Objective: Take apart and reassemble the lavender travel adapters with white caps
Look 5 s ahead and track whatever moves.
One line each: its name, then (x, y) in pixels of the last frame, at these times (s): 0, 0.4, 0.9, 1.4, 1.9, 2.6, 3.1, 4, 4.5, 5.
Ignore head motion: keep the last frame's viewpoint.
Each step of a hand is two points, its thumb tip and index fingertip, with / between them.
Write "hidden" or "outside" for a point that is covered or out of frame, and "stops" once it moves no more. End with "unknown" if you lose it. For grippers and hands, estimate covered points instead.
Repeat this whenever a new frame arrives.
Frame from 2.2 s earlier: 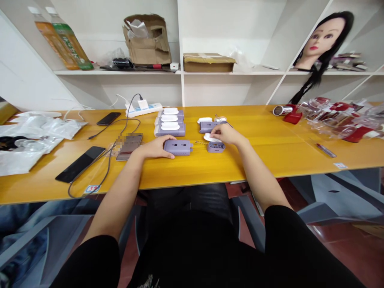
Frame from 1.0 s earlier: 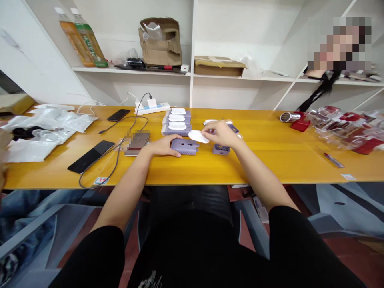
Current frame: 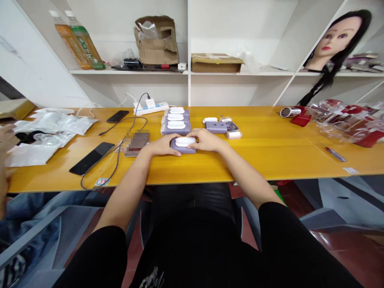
short hollow lavender adapter shell: (223, 146) (223, 146) (222, 148) (214, 144) (193, 128) (185, 125) (183, 127) (176, 129) (177, 131) (180, 131)
metal coil spring: hidden hidden (205, 142) (204, 129) (205, 116) (205, 122) (200, 126) (197, 130) (198, 127) (199, 122)
left hand: (182, 155)/(183, 139) (182, 156)/(182, 139) (178, 155)/(179, 136) (191, 138)/(185, 122) (196, 132)/(190, 128) (182, 127)/(183, 124) (184, 128)/(173, 113) (188, 135)/(181, 119) stops
right hand: (188, 147)/(184, 140) (184, 146)/(181, 140) (209, 147)/(210, 142) (204, 138)/(206, 138) (199, 117)/(199, 120) (198, 124)/(195, 120) (192, 130)/(189, 125) (188, 134)/(184, 127) (190, 131)/(185, 124) (192, 127)/(189, 116)

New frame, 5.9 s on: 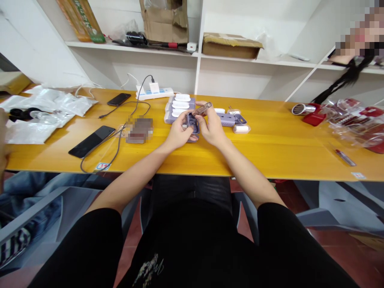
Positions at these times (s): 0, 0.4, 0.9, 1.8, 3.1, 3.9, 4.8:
left hand: (196, 128)/(194, 110) (197, 127)/(194, 110) (198, 128)/(194, 109) (197, 128)/(195, 113) (198, 130)/(198, 117) stops
right hand: (197, 115)/(191, 102) (199, 114)/(197, 95) stops

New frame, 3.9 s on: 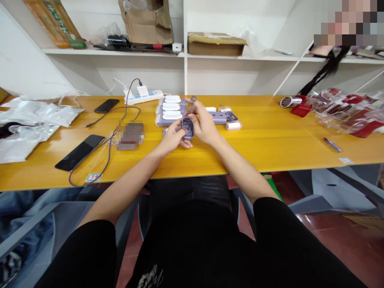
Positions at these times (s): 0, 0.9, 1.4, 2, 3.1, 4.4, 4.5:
metal coil spring: (191, 106) (191, 104) (189, 106) (188, 109) (186, 114) (201, 119) (200, 120)
left hand: (191, 131)/(189, 119) (191, 131)/(188, 119) (192, 131)/(189, 119) (191, 131)/(188, 119) (190, 129)/(187, 118) (191, 130)/(182, 109) (191, 129)/(182, 109)
right hand: (189, 114)/(183, 97) (190, 115)/(184, 98) (189, 116)/(182, 101) (189, 118)/(181, 103) (186, 123)/(178, 108) (192, 126)/(191, 120) (191, 126)/(190, 120)

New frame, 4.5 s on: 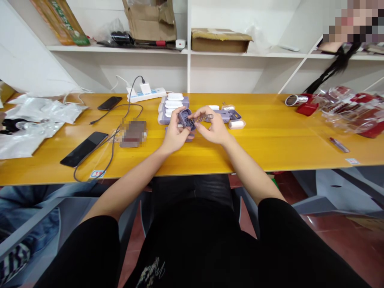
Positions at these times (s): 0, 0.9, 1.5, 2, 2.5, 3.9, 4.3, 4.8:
short hollow lavender adapter shell: (187, 120) (189, 123) (191, 125) (190, 125) (190, 127) (190, 127) (190, 126) (194, 141)
metal coil spring: (203, 118) (201, 106) (199, 101) (194, 101) (192, 101) (194, 105) (200, 101) (211, 102)
left hand: (194, 128)/(185, 107) (194, 127)/(187, 111) (195, 128)/(192, 113) (192, 130)/(192, 114) (194, 129)/(191, 116) (194, 130)/(192, 117) (195, 129)/(192, 117) (201, 139)/(202, 134)
right hand: (194, 124)/(193, 118) (195, 115)/(190, 104) (196, 113)/(190, 100) (192, 115)/(187, 101) (191, 115)/(186, 101) (192, 116)/(188, 103) (194, 113)/(192, 100) (206, 104)/(206, 104)

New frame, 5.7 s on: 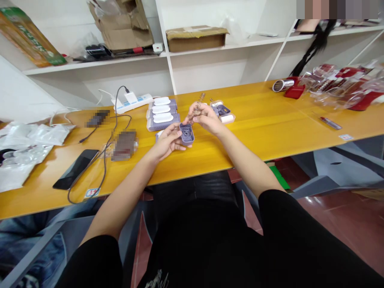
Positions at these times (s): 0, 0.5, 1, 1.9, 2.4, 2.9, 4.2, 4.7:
short hollow lavender adapter shell: (187, 134) (177, 125) (170, 121) (169, 122) (170, 124) stops
metal coil spring: (197, 106) (199, 106) (189, 117) (190, 118) (191, 117) (191, 119) (191, 116) (188, 118)
left hand: (186, 131)/(183, 127) (178, 124)/(174, 113) (177, 126)/(164, 105) (180, 127)/(166, 115) (182, 127)/(166, 119) (182, 128)/(165, 121) stops
right hand: (190, 120)/(191, 114) (185, 115)/(187, 111) (180, 123)/(177, 120) (178, 124)/(176, 118) (180, 121)/(177, 117) stops

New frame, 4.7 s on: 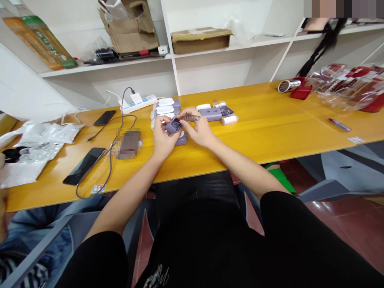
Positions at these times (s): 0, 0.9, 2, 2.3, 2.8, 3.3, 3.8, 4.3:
metal coil spring: (190, 118) (189, 121) (192, 118) (191, 115) (189, 117) (186, 119) (191, 116) (196, 113)

